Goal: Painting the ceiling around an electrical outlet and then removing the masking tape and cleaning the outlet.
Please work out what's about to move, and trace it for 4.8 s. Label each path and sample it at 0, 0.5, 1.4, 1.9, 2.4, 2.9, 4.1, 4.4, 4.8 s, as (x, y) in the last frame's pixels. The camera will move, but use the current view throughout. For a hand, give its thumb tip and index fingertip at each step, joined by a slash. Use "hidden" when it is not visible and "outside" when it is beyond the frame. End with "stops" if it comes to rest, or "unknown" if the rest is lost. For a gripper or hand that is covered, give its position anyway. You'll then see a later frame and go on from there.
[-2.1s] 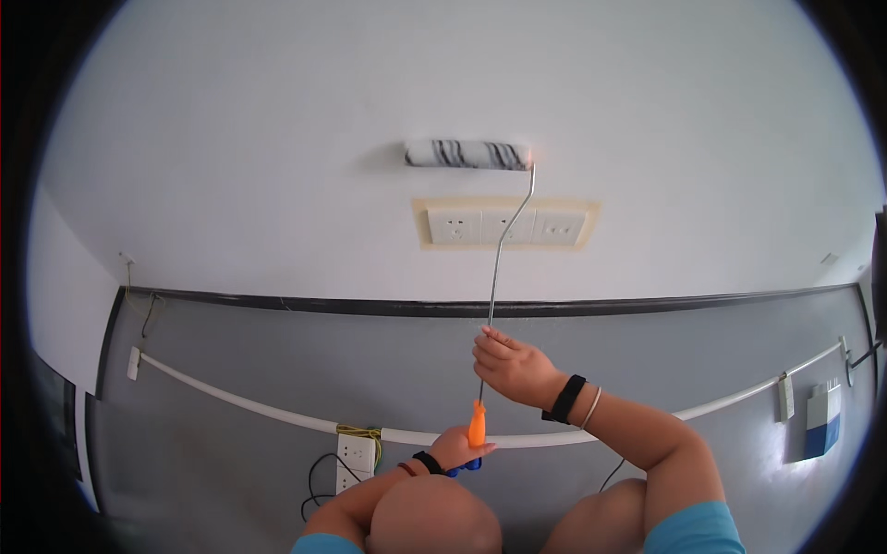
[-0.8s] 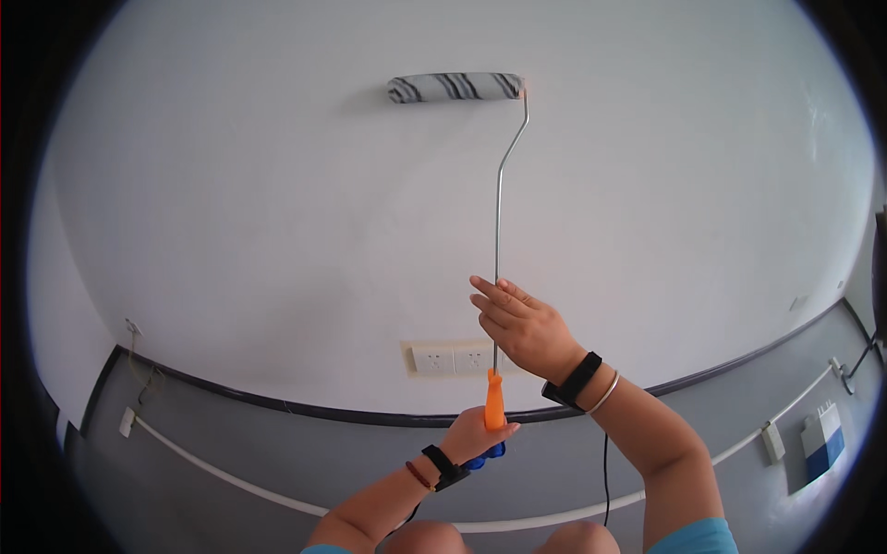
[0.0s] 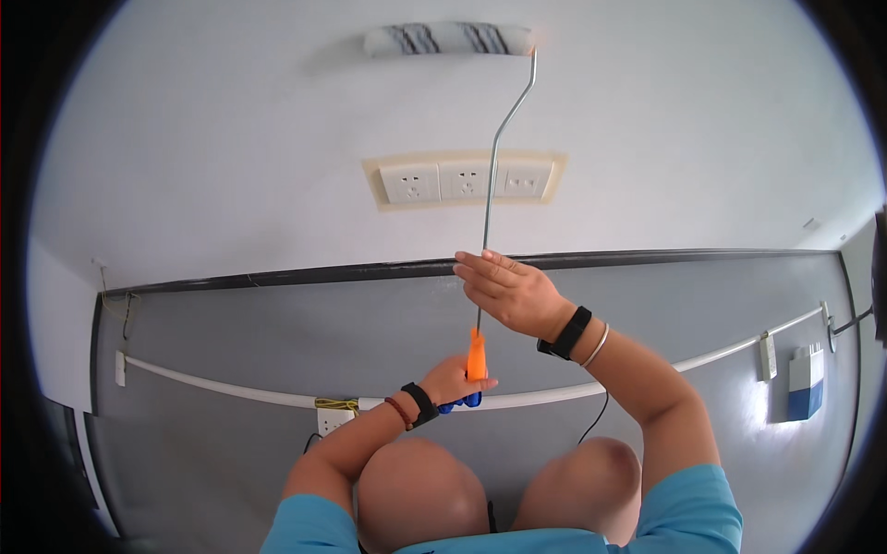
paint roller with orange handle: (493, 166) (463, 227) (491, 248) (495, 253) (490, 221) (480, 108) outside (535, 31) (536, 155)
crumpled blue cloth: (464, 402) (457, 423) (480, 433) (481, 433) (477, 419) (487, 389) (445, 349) (449, 348) (460, 349)
left hand: (494, 383)/(481, 381) (483, 409)/(477, 407) (506, 422)/(501, 420) (507, 421)/(501, 423) (507, 404)/(500, 405) (517, 368)/(517, 354) (501, 371)/(496, 361) (506, 372)/(504, 361) (466, 334)/(460, 317)
right hand: (480, 290)/(475, 287) (474, 323)/(466, 319) (498, 342)/(489, 337) (498, 343)/(493, 338) (500, 332)/(491, 309) (490, 355)/(494, 335) (518, 210)/(516, 206) (528, 276)/(529, 272) (527, 348)/(528, 342)

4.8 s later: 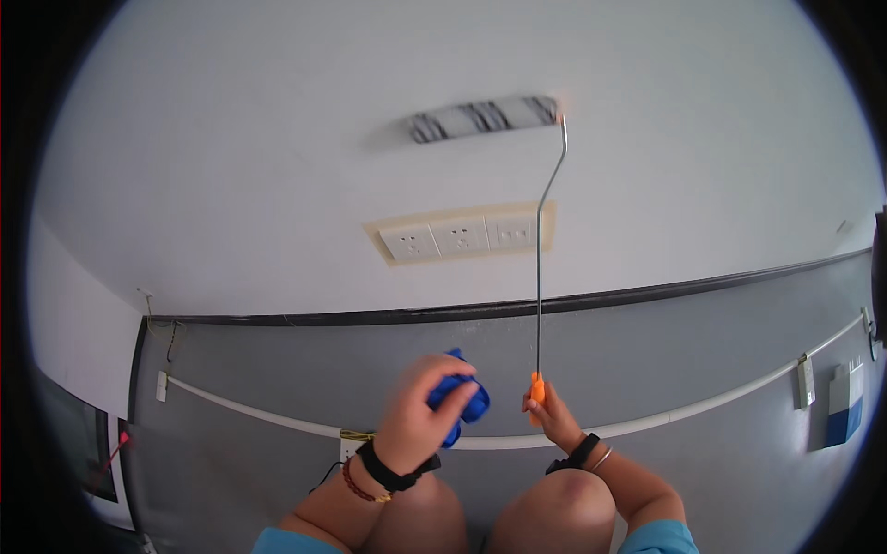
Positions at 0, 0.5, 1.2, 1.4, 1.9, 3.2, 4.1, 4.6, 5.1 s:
paint roller with orange handle: (539, 226) (544, 296) (534, 243) (536, 201) (556, 56) (611, 191) (574, 305) (602, 230) (641, 85)
crumpled blue cloth: (462, 396) (360, 345) (359, 349) (355, 347) (363, 333) stops
left hand: (467, 384)/(463, 370) (329, 328)/(331, 314) (339, 333)/(345, 325) (330, 327)/(342, 322) (371, 336)/(347, 313) (372, 334)/(364, 320) (367, 335)/(355, 324) (367, 338)/(353, 327) (371, 336)/(356, 317)
right hand: (527, 401)/(529, 396) (527, 443)/(527, 442) (525, 408)/(526, 407) (529, 385)/(529, 383) (537, 307)/(534, 307) (573, 376)/(573, 378) (547, 447)/(544, 451) (566, 399)/(564, 401) (595, 303)/(592, 309)

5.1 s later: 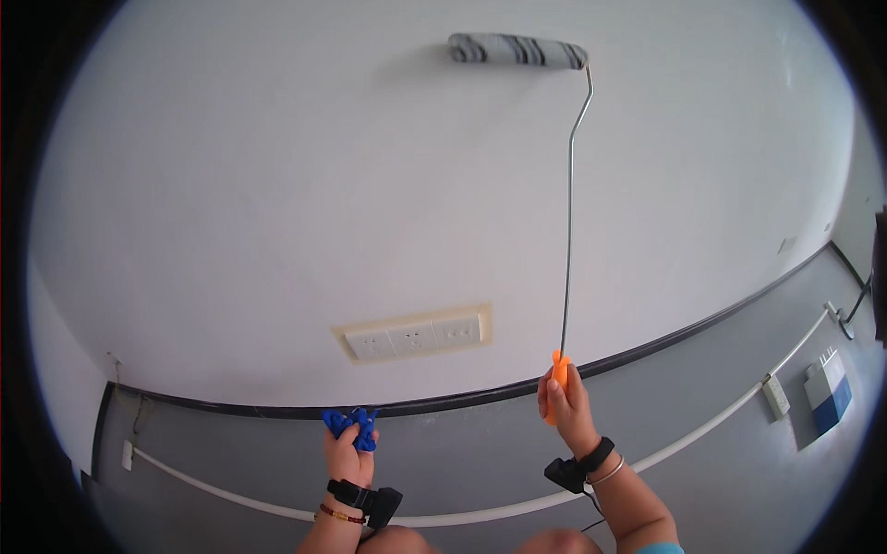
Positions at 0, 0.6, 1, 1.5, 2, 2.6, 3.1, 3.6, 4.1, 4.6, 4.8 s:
paint roller with orange handle: (571, 190) (601, 176) (590, 289) (573, 370) (565, 393) (557, 419) (551, 433) (555, 425) (574, 392) (595, 331) (589, 344)
right hand: (550, 378)/(549, 383) (585, 349)/(580, 348) (570, 451)/(571, 452) (567, 502)/(569, 504) (565, 518)/(571, 519) (568, 532)/(574, 530) (572, 534)/(577, 529) (571, 533)/(575, 531) (572, 515)/(577, 513) (576, 481)/(580, 477) (570, 489)/(575, 484)

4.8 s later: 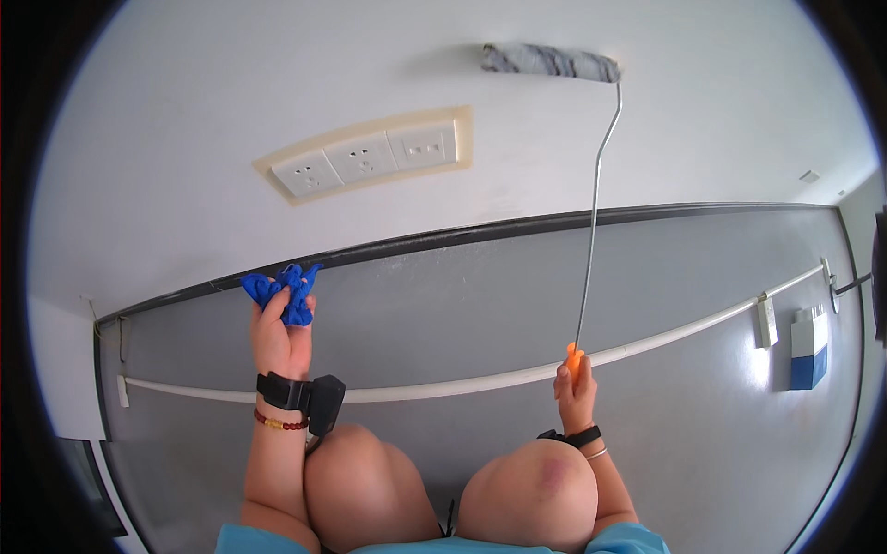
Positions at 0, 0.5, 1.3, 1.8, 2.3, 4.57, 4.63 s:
paint roller with orange handle: (596, 187) (557, 247) (527, 293) (510, 294) (519, 275) (474, 303) (472, 300)
right hand: (560, 367)/(566, 360) (545, 399)/(550, 399) (540, 418)/(547, 417) (532, 417)/(538, 416) (534, 415)/(540, 412) (521, 419)/(529, 415) (517, 419)/(525, 414)

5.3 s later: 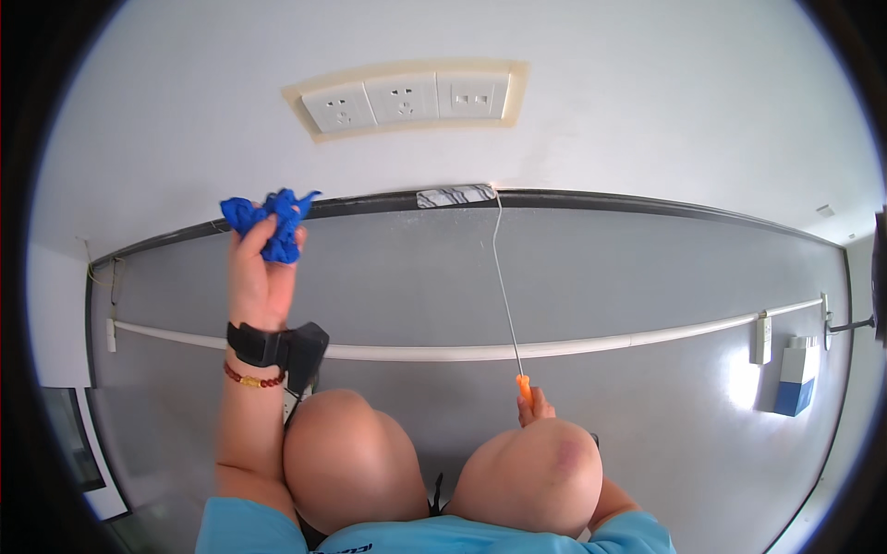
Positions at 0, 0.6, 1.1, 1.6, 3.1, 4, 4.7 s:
paint roller with orange handle: (499, 267) (550, 256) (558, 271) (512, 267) (491, 279) (512, 258) (496, 265)
crumpled blue cloth: (273, 223) (305, 267) (373, 285) (401, 312) (378, 312) stops
left hand: (272, 218)/(262, 208) (311, 265)/(304, 249) (377, 287)/(376, 265) (403, 315)/(408, 295) (380, 312)/(380, 291) stops
right hand: (519, 398)/(525, 396) (561, 423)/(565, 419) (547, 459)/(550, 451) (466, 397)/(477, 395) (476, 408)/(488, 406) (471, 402)/(484, 399) (466, 404)/(479, 402)

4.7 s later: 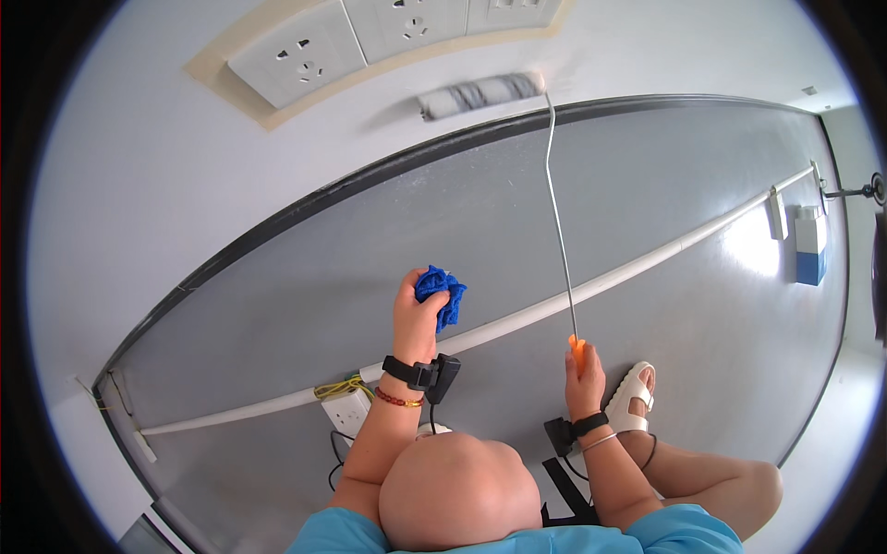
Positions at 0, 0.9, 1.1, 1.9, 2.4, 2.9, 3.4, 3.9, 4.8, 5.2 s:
paint roller with orange handle: (552, 194) (539, 210) (557, 197) (558, 190) (538, 214) (545, 206) (575, 166) (552, 193) (510, 220) (520, 200)
crumpled blue cloth: (441, 294) (438, 292) (435, 292) (392, 283) (370, 286) (359, 294) stops
left hand: (445, 292)/(435, 269) (442, 291)/(434, 270) (440, 290)/(429, 269) (400, 277)/(379, 265) (382, 280)/(349, 272) (368, 288)/(337, 282) stops

